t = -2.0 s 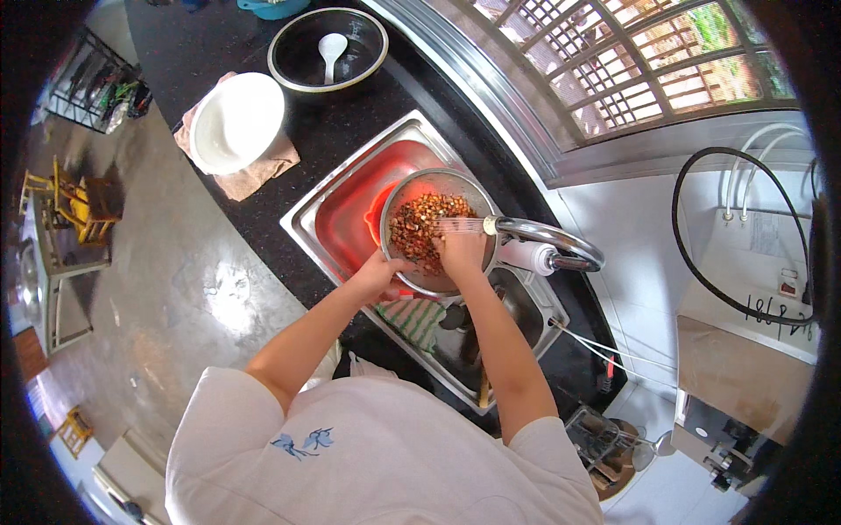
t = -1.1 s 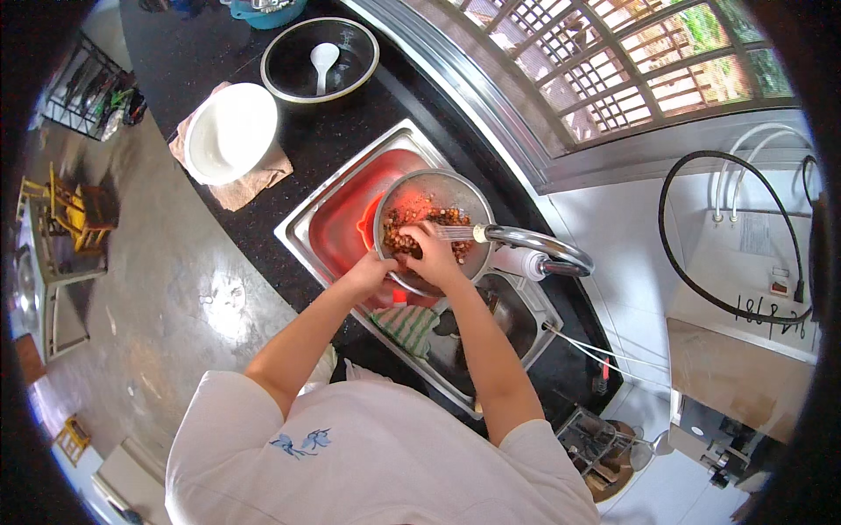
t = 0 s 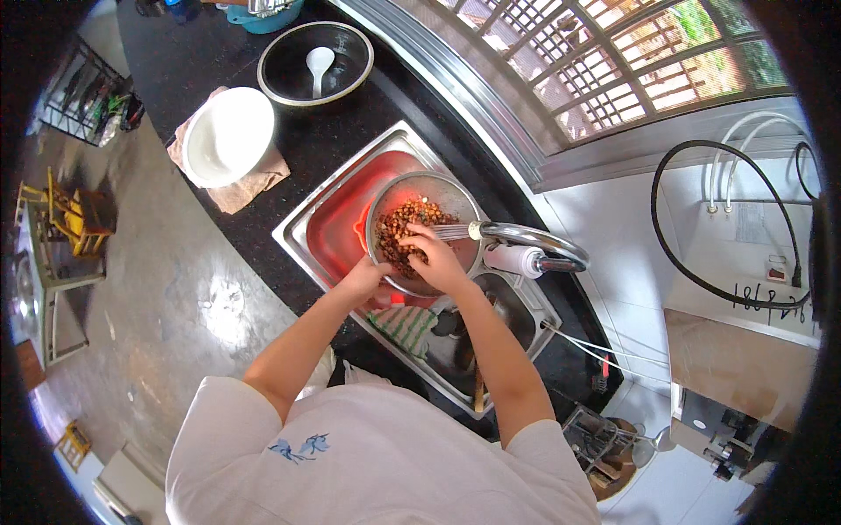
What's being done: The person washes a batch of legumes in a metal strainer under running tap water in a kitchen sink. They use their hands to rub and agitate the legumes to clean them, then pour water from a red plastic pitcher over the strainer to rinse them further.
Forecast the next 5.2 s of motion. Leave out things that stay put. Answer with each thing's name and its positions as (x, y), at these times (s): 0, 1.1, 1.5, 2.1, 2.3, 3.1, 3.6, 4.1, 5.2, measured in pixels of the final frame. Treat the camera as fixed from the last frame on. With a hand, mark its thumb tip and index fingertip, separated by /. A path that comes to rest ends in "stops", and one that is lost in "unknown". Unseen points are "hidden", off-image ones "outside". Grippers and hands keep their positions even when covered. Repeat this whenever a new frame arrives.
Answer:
right hand: (415, 258)/(412, 246) (418, 262)/(418, 253) (425, 248)/(423, 243) (397, 242)/(402, 229) (422, 251)/(421, 233) (417, 231)/(421, 200) (403, 242)/(404, 235) (426, 218)/(429, 210) (411, 240)/(407, 223)

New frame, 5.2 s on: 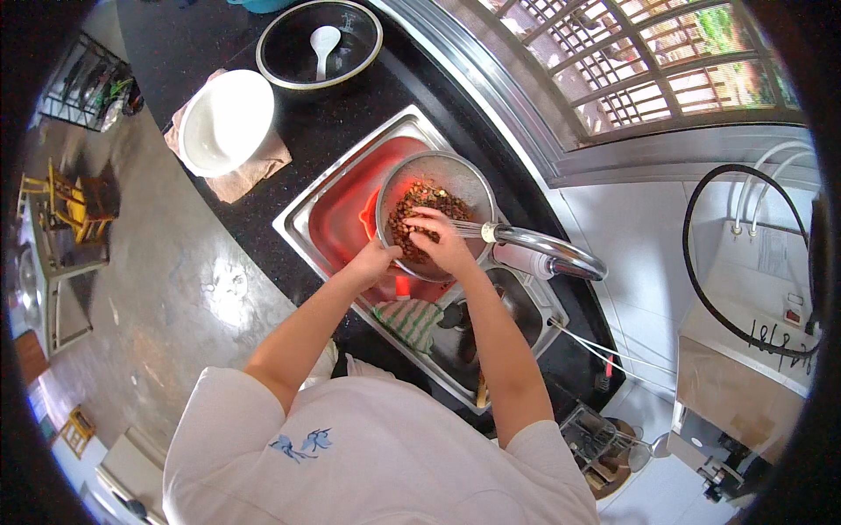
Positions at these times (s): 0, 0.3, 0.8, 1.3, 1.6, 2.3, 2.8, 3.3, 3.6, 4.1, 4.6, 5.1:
metal strainer with legumes: (436, 217) (430, 214) (423, 219) (416, 213) (418, 218) (409, 210) (413, 213) (457, 237) (446, 240) (449, 251) (407, 232) (417, 197)
left hand: (404, 252)/(408, 234) (399, 251)/(401, 230) (393, 256)/(389, 230) (390, 251)/(387, 227) (393, 258)/(390, 230) (386, 251)/(385, 228) (378, 247)/(380, 231) (432, 221)/(431, 217) (460, 222)/(470, 213) (412, 225)/(414, 210) (365, 254)/(374, 254) (383, 237)/(387, 230)
right hand: (418, 233)/(415, 215) (453, 202)/(443, 195) (460, 188)/(443, 182) (445, 197)/(443, 188) (455, 207)/(458, 203) (458, 171)/(457, 169) (458, 245)/(467, 235) (473, 277)/(470, 275) (470, 280)/(467, 276) (475, 285)/(469, 282) (461, 250)/(464, 249) (472, 220)/(469, 209)

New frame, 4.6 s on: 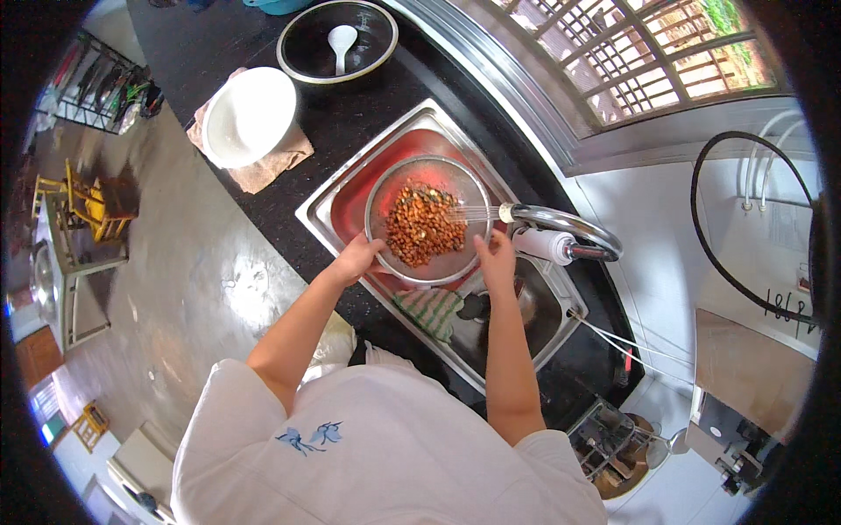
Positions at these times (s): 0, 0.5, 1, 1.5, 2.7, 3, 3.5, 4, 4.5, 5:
metal strainer with legumes: (427, 220) (435, 187) (447, 230) (456, 207) (346, 175) (325, 184) (359, 206) (421, 222) (416, 200) (405, 205)
red plastic pitcher: (413, 209) (413, 209) (413, 209) (413, 209) (426, 199) (447, 204) (472, 230) (461, 234) (478, 231) (480, 211)
left hand: (386, 242)/(394, 242) (403, 226)/(407, 219) (410, 250)/(412, 236) (419, 231)/(420, 225) (309, 215)/(316, 207) (289, 227)/(295, 218) (333, 246)/(327, 222) (393, 250)/(388, 227) (391, 238)/(383, 216) (385, 238)/(384, 223)
right hand: (480, 238)/(483, 237) (489, 206)/(487, 196) (482, 242)/(482, 233) (536, 265)/(536, 261) (409, 245)/(407, 244) (428, 260)/(429, 260) (450, 297)/(451, 294) (451, 303)/(455, 303) (461, 300)/(467, 299) (464, 279)/(473, 276)

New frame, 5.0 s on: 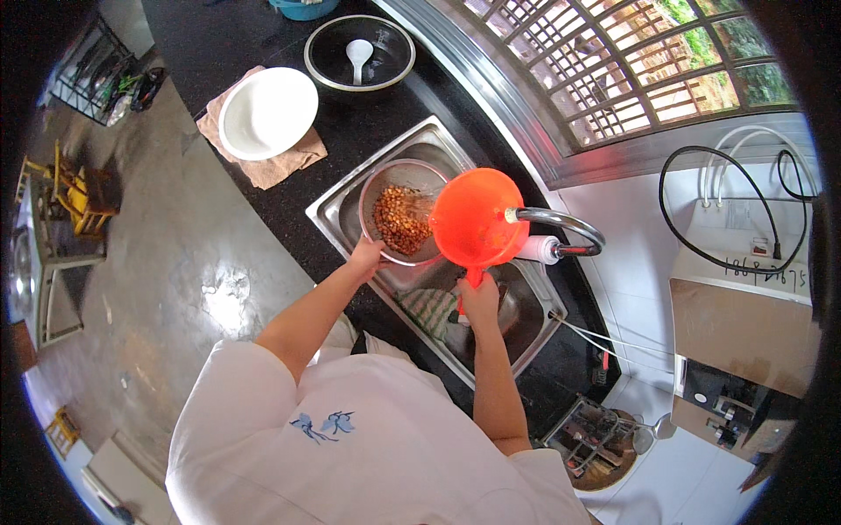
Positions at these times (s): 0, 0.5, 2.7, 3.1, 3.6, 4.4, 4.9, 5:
metal strainer with legumes: (407, 213) (423, 196) (367, 197) (382, 203) (494, 332) (543, 363) (551, 366) (555, 364)
red plastic pitcher: (478, 219) (478, 223) (485, 258) (473, 273) (537, 385) (570, 373) (578, 374) (581, 368)
left hand: (388, 242)/(385, 229) (400, 235)/(390, 211) (335, 235)/(336, 218) (343, 228)/(346, 212) (454, 328)/(457, 320) (518, 365)/(516, 357) (530, 363)/(531, 353) (536, 360)/(535, 353)
right hand: (463, 280)/(471, 278) (464, 287)/(471, 284) (472, 318)/(488, 309) (450, 333)/(470, 330) (499, 406)/(504, 407) (532, 390)/(530, 391) (544, 396)/(542, 398) (546, 392)/(543, 396)

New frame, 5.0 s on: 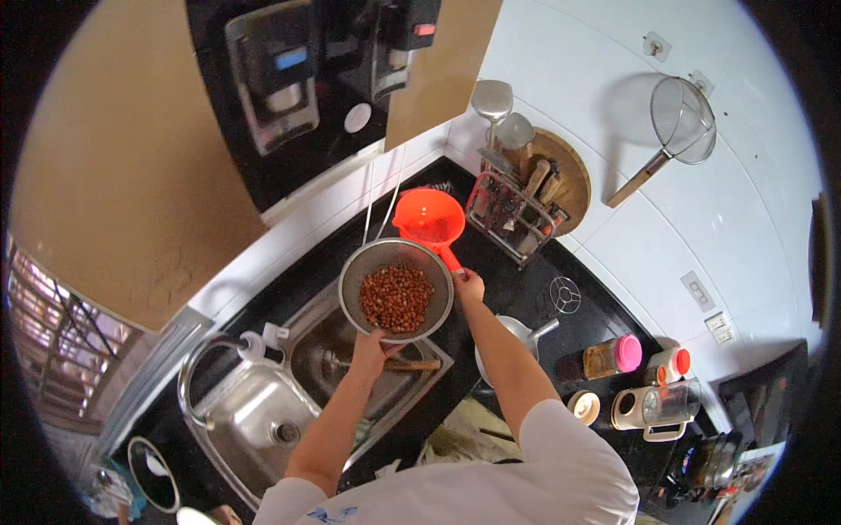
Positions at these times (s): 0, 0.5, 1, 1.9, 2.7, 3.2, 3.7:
metal strainer with legumes: (396, 291) (409, 258) (407, 256) (395, 269) (406, 305) (569, 360) (666, 401)
left hand: (384, 326)/(383, 319) (395, 297)/(388, 286) (395, 293)/(389, 282) (391, 310)/(383, 301) (388, 349)/(385, 337) (540, 368)/(535, 368) (649, 385)/(640, 388)
right hand: (453, 271)/(462, 268) (503, 177)/(505, 173) (479, 21)/(480, 16) (498, 161)/(494, 164) (459, 312)/(460, 306) (604, 392)/(604, 382) (701, 393)/(693, 388)

